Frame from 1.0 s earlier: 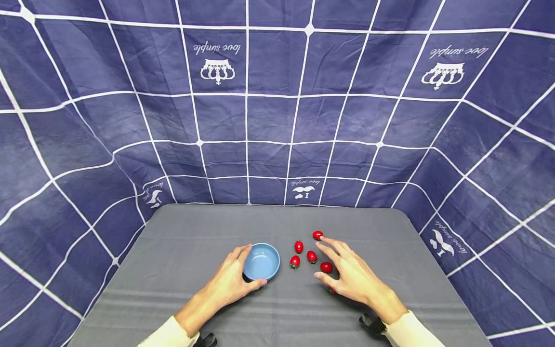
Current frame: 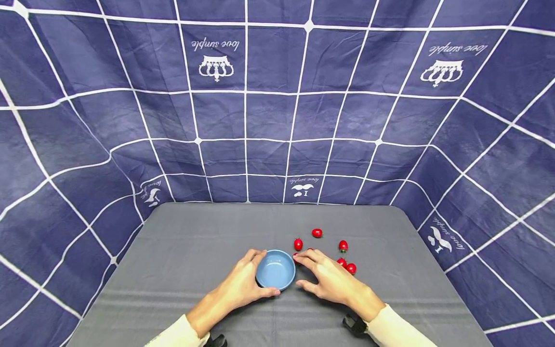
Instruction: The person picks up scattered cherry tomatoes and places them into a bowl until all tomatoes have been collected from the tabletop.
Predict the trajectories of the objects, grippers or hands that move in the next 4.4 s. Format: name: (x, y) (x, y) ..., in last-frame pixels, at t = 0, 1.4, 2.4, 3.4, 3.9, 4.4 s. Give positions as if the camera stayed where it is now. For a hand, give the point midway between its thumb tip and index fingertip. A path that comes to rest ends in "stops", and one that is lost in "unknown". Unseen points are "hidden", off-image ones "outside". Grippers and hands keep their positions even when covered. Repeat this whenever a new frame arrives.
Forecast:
red cherry tomato: hidden (301, 262) (297, 252) (281, 256) (277, 267) (277, 267)
right hand: (292, 275) (297, 268) (294, 258) (276, 264) (277, 263) (291, 263)

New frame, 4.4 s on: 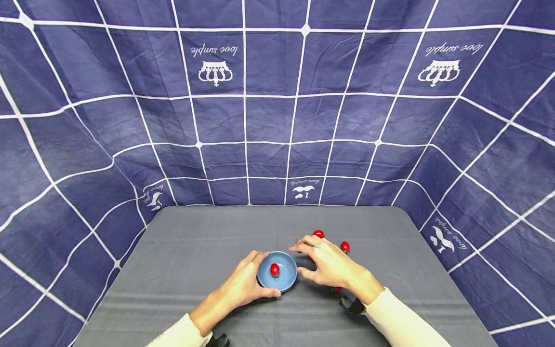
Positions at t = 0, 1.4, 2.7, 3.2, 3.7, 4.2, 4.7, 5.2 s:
red cherry tomato: (336, 288) (336, 288) (335, 286) (331, 283) (320, 274) (306, 266) (291, 261) (280, 259)
right hand: (291, 265) (332, 287) (331, 294) (325, 290) (315, 282) (300, 274) (287, 269) (275, 267)

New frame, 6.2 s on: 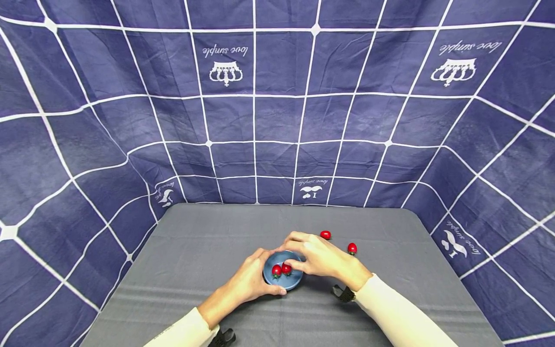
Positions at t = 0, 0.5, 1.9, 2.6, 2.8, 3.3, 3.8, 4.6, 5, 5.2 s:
red cherry tomato: hidden hidden (360, 270) (360, 270) (361, 271) (362, 270) (362, 266) (344, 264) (329, 262) (322, 262)
right hand: (279, 262) (289, 261) (341, 265) (354, 276) (356, 275) (357, 273) (357, 269) (341, 272) (326, 271) (317, 270)

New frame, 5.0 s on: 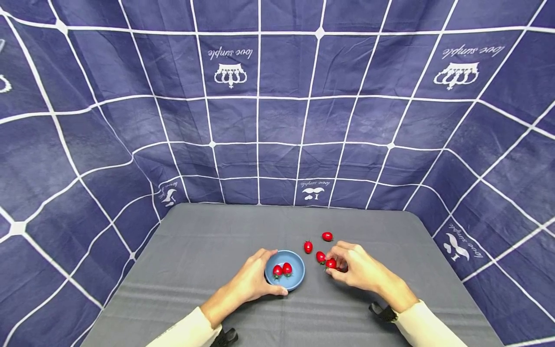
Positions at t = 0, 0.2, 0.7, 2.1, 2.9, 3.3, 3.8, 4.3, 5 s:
red cherry tomato: (330, 263) (323, 263) (307, 260) (290, 276) stops
right hand: (327, 272) (319, 271) (301, 269) (290, 268) (296, 265) (305, 263) (322, 253) (337, 249) (348, 253)

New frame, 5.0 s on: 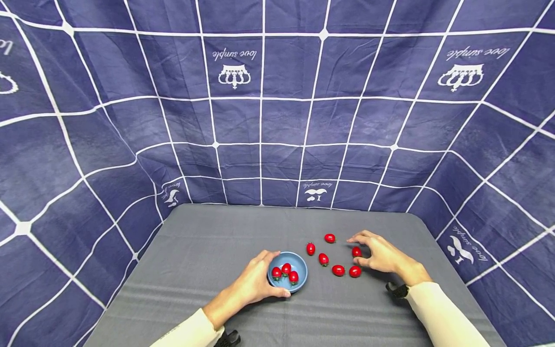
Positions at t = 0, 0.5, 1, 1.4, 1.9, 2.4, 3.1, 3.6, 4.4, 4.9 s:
red cherry tomato: (356, 253) (356, 252) (359, 251) (359, 251) (359, 247) (355, 246) (347, 245) (337, 248) (315, 253) (303, 259)
right hand: (351, 254) (351, 258) (353, 257) (353, 257) (353, 254) (350, 251) (341, 251) (331, 254) (308, 260) (297, 266)

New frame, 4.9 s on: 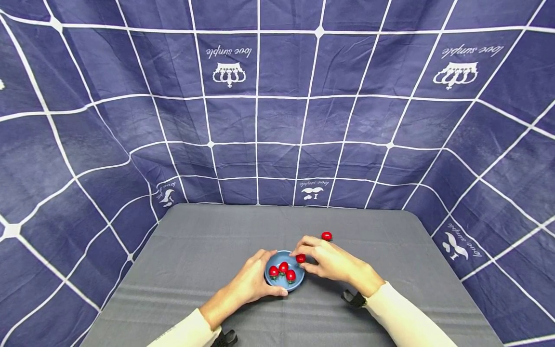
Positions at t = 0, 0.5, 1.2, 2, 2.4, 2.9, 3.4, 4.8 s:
red cherry tomato: (300, 258) (294, 266) stops
right hand: (294, 265) (290, 268) (296, 267) (316, 265) (325, 265) (338, 270) (346, 273) (348, 276)

